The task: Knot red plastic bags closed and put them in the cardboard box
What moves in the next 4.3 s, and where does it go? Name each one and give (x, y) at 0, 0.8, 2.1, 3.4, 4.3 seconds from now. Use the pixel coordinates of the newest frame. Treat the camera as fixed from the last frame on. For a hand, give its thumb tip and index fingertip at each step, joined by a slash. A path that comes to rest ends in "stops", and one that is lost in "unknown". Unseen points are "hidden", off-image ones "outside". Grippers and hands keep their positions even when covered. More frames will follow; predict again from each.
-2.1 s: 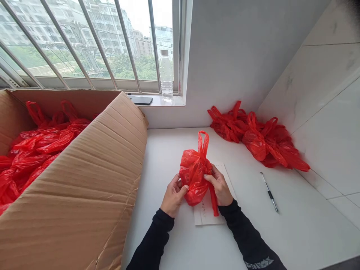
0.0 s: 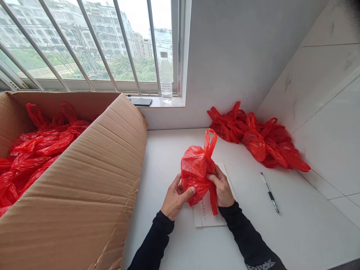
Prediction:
red plastic bag: (197, 173) (194, 172) (197, 172) (192, 181) (187, 175)
left hand: (196, 187)/(192, 174) (196, 186)/(195, 184) (194, 187)/(193, 182) (188, 181)/(191, 184) (186, 179)/(185, 174)
right hand: (208, 173)/(205, 164) (206, 173)/(203, 165) (206, 172)/(203, 164) (200, 179)/(197, 169) (196, 182)/(195, 165)

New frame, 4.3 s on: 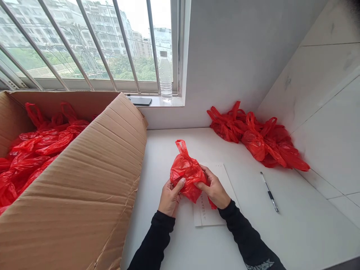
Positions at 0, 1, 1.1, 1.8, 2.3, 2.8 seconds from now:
left hand: (186, 179)/(185, 174) (182, 182)/(180, 174) (181, 179)/(181, 172) (186, 182)/(185, 176) (179, 176)/(179, 174) (190, 181)/(188, 172)
right hand: (196, 182)/(195, 164) (196, 180)/(195, 169) (196, 180)/(195, 173) (199, 176)/(205, 178) (196, 180)/(202, 179) (198, 177)/(205, 179)

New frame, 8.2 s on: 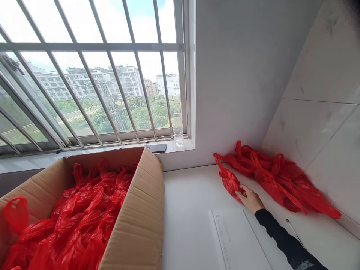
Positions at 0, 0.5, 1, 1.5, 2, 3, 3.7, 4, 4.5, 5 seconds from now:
red plastic bag: (231, 182) (221, 193) (207, 242) (210, 261) outside outside outside outside outside (230, 269)
right hand: (237, 191)/(237, 191) (229, 200)/(227, 200) (217, 257)/(211, 254) (233, 268)/(225, 262) (234, 258)/(226, 246) unknown

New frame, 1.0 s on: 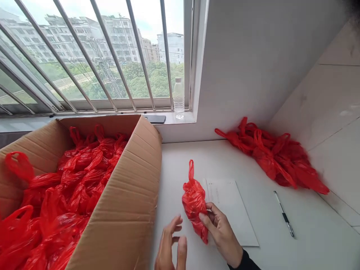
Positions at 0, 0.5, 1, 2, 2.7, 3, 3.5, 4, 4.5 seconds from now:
red plastic bag: (195, 202) (196, 216) (198, 229) (221, 245) (208, 236) (210, 231) (210, 231) (213, 222) (214, 229)
left hand: (185, 246)/(186, 226) (192, 231)/(196, 221) (190, 227)/(191, 217) (208, 227)/(209, 221) (195, 222)/(204, 222) (206, 231)/(208, 222) (205, 226)/(204, 213) (208, 227)/(207, 212) (205, 225)/(209, 220)
right hand: (203, 214)/(197, 211) (215, 222)/(209, 217) (218, 215)/(212, 206) unknown

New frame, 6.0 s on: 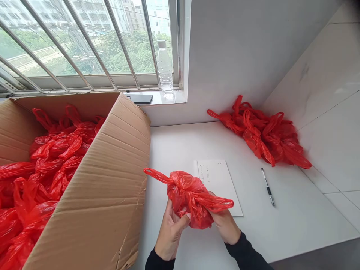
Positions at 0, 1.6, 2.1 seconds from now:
left hand: (192, 212)/(181, 187) (181, 202)/(180, 190) (185, 205)/(179, 190)
right hand: (204, 201)/(200, 201) (213, 196)/(201, 188) (203, 204)/(194, 202)

